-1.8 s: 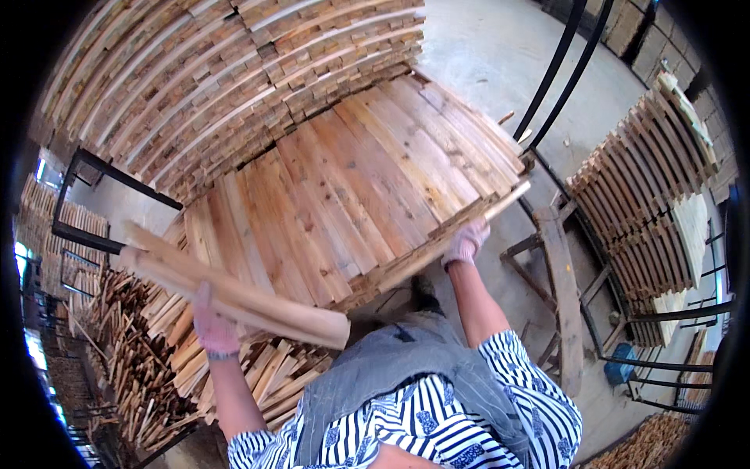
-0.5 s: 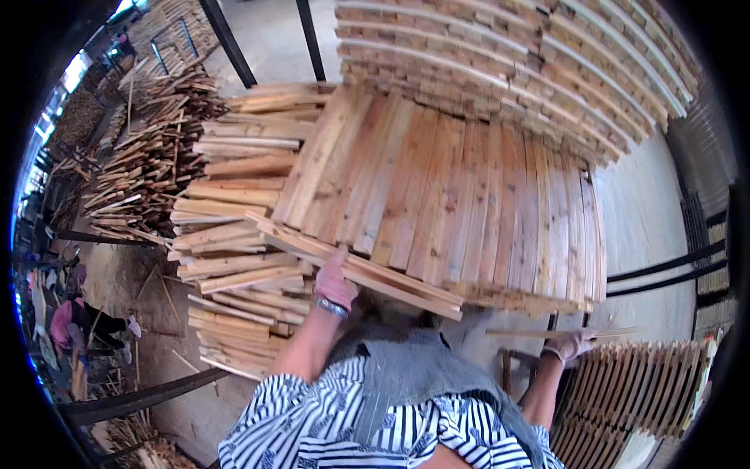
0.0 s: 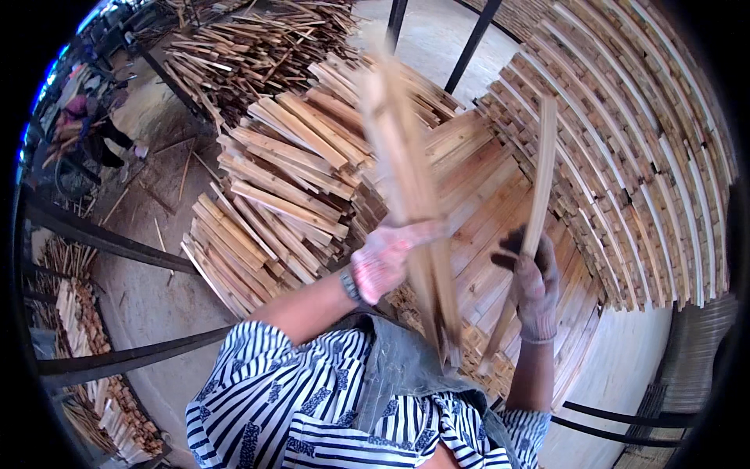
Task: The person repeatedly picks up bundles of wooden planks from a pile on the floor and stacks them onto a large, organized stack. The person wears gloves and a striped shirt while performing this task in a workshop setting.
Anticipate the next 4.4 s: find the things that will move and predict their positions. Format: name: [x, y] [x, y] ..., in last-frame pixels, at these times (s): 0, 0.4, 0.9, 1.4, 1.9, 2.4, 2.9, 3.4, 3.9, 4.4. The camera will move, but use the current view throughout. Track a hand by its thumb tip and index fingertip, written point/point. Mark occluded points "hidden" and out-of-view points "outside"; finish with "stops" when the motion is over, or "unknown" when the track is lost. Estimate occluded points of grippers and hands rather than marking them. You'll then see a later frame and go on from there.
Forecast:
bundle of narrow wooden slats: [410, 211] [579, 141] [587, 162] [545, 175] [518, 183] [512, 171] [513, 172] [513, 176] [515, 166] [515, 166]
thin wooden slat: [531, 240] [578, 184] [585, 209] [574, 325] [541, 311] [554, 291] [569, 280] [569, 283] [575, 274] [578, 279]
left hand: [427, 244]/[436, 226] [555, 203]/[559, 179] [562, 182]/[562, 164] [513, 172]/[518, 151] [494, 183]/[505, 178] [498, 174]/[505, 174] [495, 158]/[507, 157] [488, 158]/[501, 153] [457, 293]/[464, 271] [312, 322]/[312, 314]
right hand: [524, 258]/[524, 223] [550, 219]/[569, 191] [555, 234]/[573, 212] [568, 334]/[581, 329] [548, 337]/[559, 320] [563, 313]/[568, 291] [574, 285]/[573, 270] [573, 290]/[571, 273] [574, 282]/[588, 257] [335, 327]/[338, 309]

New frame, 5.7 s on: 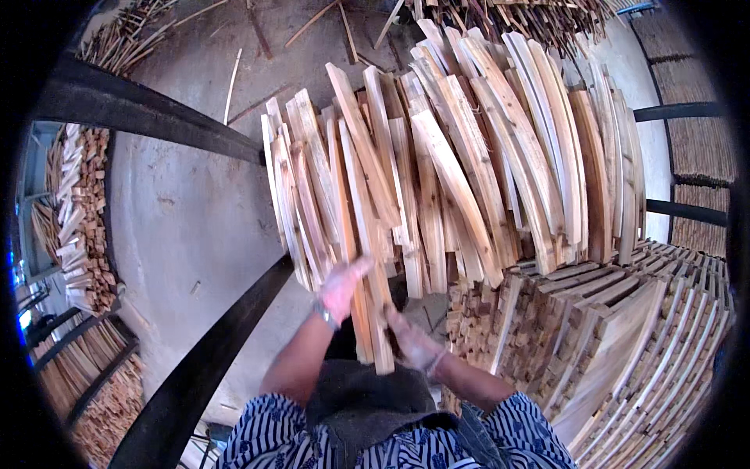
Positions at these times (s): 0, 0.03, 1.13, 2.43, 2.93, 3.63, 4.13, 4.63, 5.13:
bundle of long wooden slats: [363, 252] [364, 269] [358, 316] hidden [646, 453] [579, 392] [572, 394] [566, 385] [566, 397]
pale wooden plank: [459, 193] [459, 193] [457, 188] [648, 449] [635, 447] [521, 459] stops
left hand: [370, 259]/[365, 257] [370, 275]/[367, 271] [364, 320]/[369, 319] [619, 461]/[636, 441] [626, 457]/[653, 431] [574, 379]/[583, 379] [563, 381]/[572, 381] [569, 369]/[585, 366] [565, 383]/[587, 374]
right hand: [388, 306]/[366, 307] [386, 320]/[370, 323] [458, 215]/[472, 202] [611, 462]/[635, 455] [616, 453]/[635, 442] [509, 465]/[528, 455] [514, 466]/[528, 457] [514, 463]/[520, 457] outside

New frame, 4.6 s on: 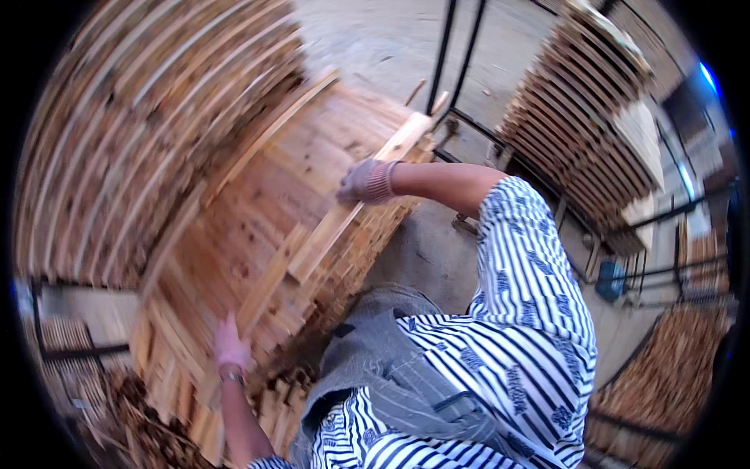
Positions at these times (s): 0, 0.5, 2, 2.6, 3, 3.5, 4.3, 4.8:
bundle of long wooden slats: [252, 307] [255, 308] [244, 321] stops
bundle of wide wooden planks: [368, 463] [368, 463] [368, 463] [368, 463] [368, 458] [359, 465] [353, 467] [374, 445]
left hand: [246, 339]/[228, 313] [253, 343]/[227, 317] [411, 446]/[397, 441] [391, 457]/[398, 449] [398, 448]/[397, 438] [384, 456]/[382, 443] [368, 457]/[370, 447] [395, 439]/[396, 431]
right hand: [359, 197]/[348, 197] [336, 215]/[298, 190] [130, 360]/[106, 333] [377, 445]/[363, 433] [375, 447]/[356, 434] [366, 451]/[358, 433] [361, 454]/[347, 440] [402, 408]/[399, 385]

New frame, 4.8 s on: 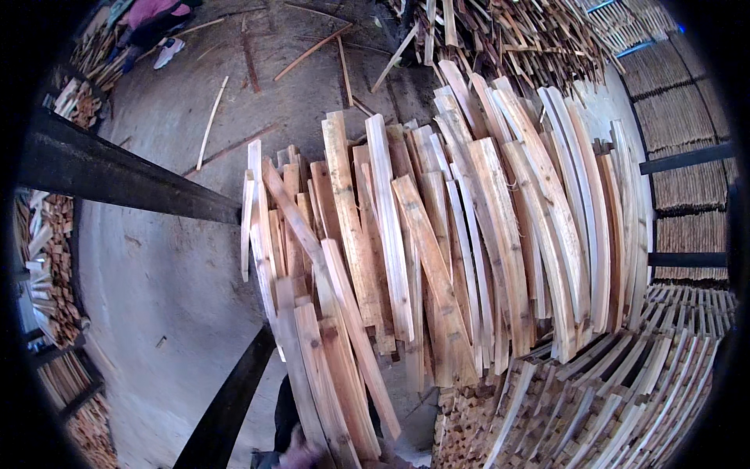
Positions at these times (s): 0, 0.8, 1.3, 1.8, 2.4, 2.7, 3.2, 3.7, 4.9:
bundle of wide wooden planks: [328, 387] [310, 419] outside hidden hidden hidden [617, 462] [610, 448] [621, 439]
reddish knotty wooden plank: hidden [326, 347] [616, 440] hidden hidden hidden [619, 462] outside outside
left hand: [323, 434]/[317, 413] [294, 460]/[267, 408] outside unknown
right hand: [351, 451]/[361, 434] [342, 451]/[340, 401] outside unknown

